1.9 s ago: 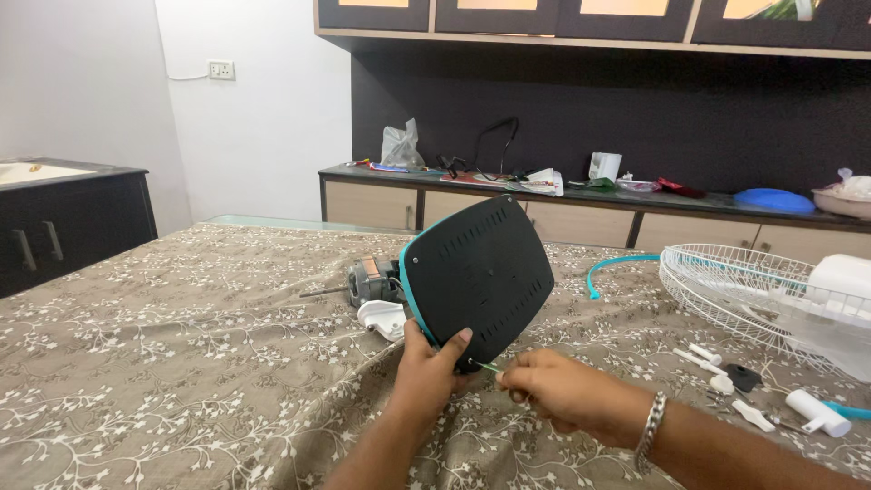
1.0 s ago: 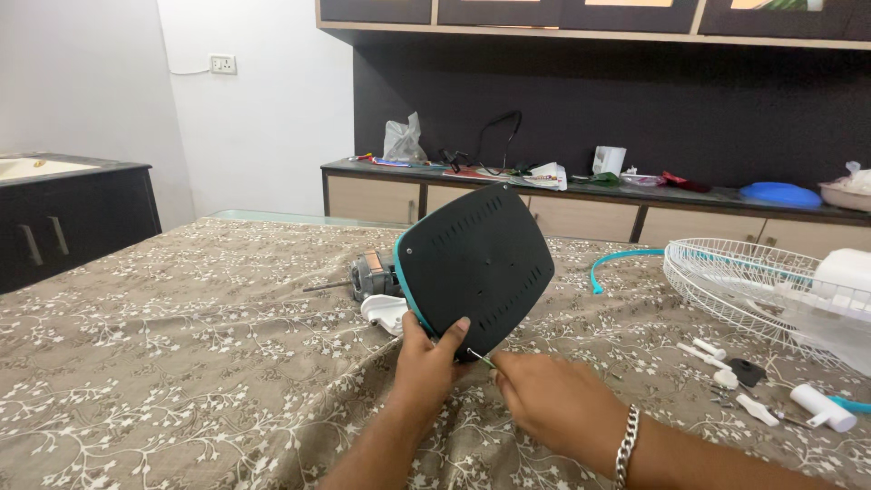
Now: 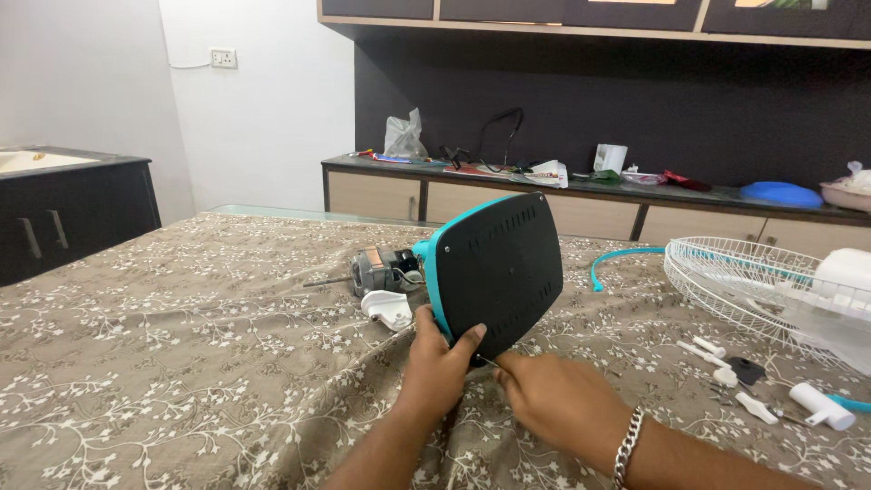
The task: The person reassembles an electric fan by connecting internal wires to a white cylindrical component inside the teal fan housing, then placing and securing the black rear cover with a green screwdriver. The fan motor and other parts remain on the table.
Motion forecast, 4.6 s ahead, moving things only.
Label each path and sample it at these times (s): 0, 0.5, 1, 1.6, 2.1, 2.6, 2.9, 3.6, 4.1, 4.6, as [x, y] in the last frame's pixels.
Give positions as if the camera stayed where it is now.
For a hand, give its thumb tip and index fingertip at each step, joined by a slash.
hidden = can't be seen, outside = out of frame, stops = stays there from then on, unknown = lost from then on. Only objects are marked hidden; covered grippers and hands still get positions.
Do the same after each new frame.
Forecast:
teal fan base with black cover: [494, 275] [500, 274] [493, 275] [500, 272] [499, 275] [495, 276] [493, 277] [499, 275] [499, 278] [510, 284]
green screwdriver: [495, 366] [505, 371] [494, 362] [517, 371] [493, 363] [501, 365] [491, 358] [510, 370] [512, 377] [515, 383]
right hand: [505, 377]/[505, 378] [502, 362]/[507, 376] [509, 376]/[506, 369] [502, 363]/[510, 379] [493, 356]/[496, 375] [503, 365]/[505, 385] [510, 373]/[503, 364] [501, 359]/[511, 377] [491, 368]/[501, 382] [497, 367]/[495, 381]

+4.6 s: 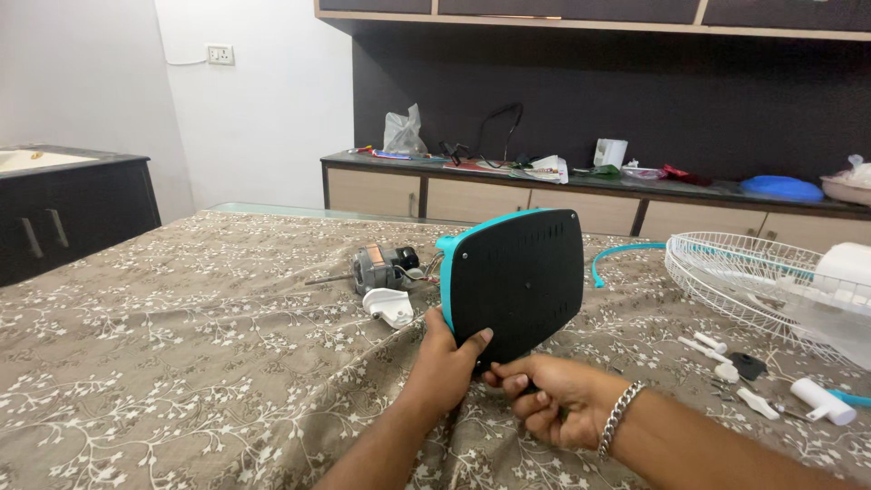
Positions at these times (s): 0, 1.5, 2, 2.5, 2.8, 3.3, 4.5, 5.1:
teal fan base with black cover: [513, 283] [480, 293] [488, 292] [484, 286] [489, 278] [499, 244] [473, 258] [479, 260]
green screwdriver: [517, 382] [635, 351] [624, 349] [610, 357] [604, 337] [593, 304] [598, 321] [598, 311]
left hand: [483, 331]/[457, 321] [444, 347]/[419, 334] [440, 317]/[423, 312] [437, 300]/[425, 325] [433, 295]/[435, 314] [511, 290]/[478, 279] [512, 304]/[497, 301] [518, 306]/[499, 296]
right hand: [500, 366]/[497, 380] [620, 371]/[638, 380] [610, 370]/[611, 363] [606, 370]/[611, 368] [589, 319]/[574, 322] [580, 296]/[563, 298] [577, 303]/[561, 302] [576, 305]/[561, 310]

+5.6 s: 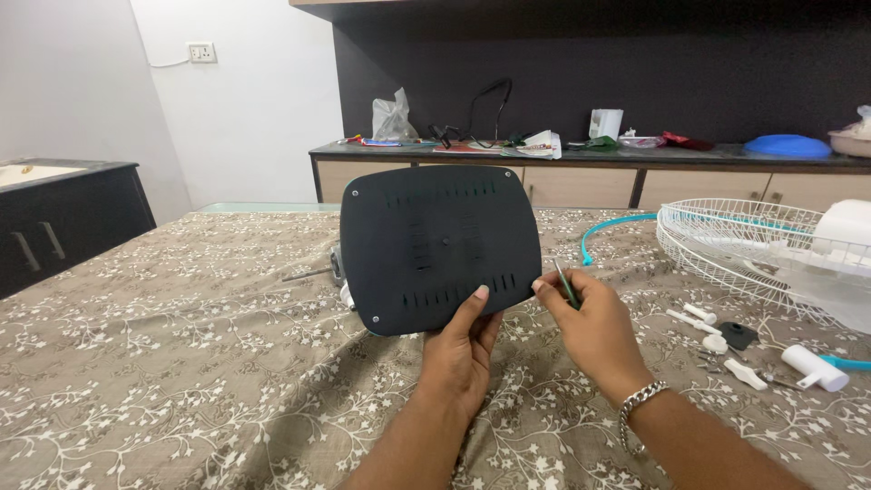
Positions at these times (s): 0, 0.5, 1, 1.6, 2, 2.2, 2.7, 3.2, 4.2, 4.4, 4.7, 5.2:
green screwdriver: [569, 291] [574, 298] [577, 293] [575, 295] [573, 283] [576, 290] [568, 283] [569, 290] [574, 295] [572, 292] [565, 285] [568, 318]
right hand: [539, 287]/[539, 296] [534, 296]/[528, 278] [533, 292]/[528, 273] [531, 298]/[521, 279] [528, 298]/[533, 289] [531, 304]/[528, 277] [524, 300]/[528, 286] [532, 299]/[525, 292] [532, 299]/[520, 282] [534, 300]/[525, 292] [522, 295]/[541, 300] [530, 270]/[518, 282]

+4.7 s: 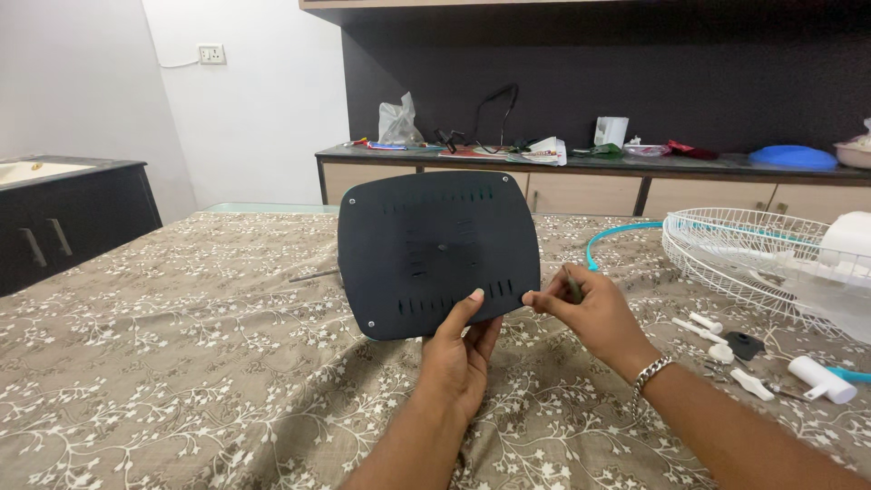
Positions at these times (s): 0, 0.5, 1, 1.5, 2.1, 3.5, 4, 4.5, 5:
teal fan base with black cover: [440, 253] [450, 246] [435, 245] [425, 263] [459, 251] stops
green screwdriver: [573, 290] [576, 323] [574, 337] [581, 312] [622, 300] [590, 292] [590, 290] [575, 302] [575, 306]
small silver screw: [537, 295] [536, 300] [529, 282] [523, 285] [542, 311] stops
left hand: [479, 295]/[466, 290] [492, 297]/[466, 284] [510, 282]/[498, 276] [506, 295]/[496, 291] [523, 306]/[500, 296] [526, 303]/[510, 292] stops
right hand: [529, 299]/[548, 304] [539, 274]/[525, 286] [569, 305]/[559, 301] [588, 298]/[563, 287] [593, 299]/[575, 299] [558, 309]/[601, 251] [565, 310]/[599, 259] [568, 309]/[572, 278] [565, 318]/[565, 277]

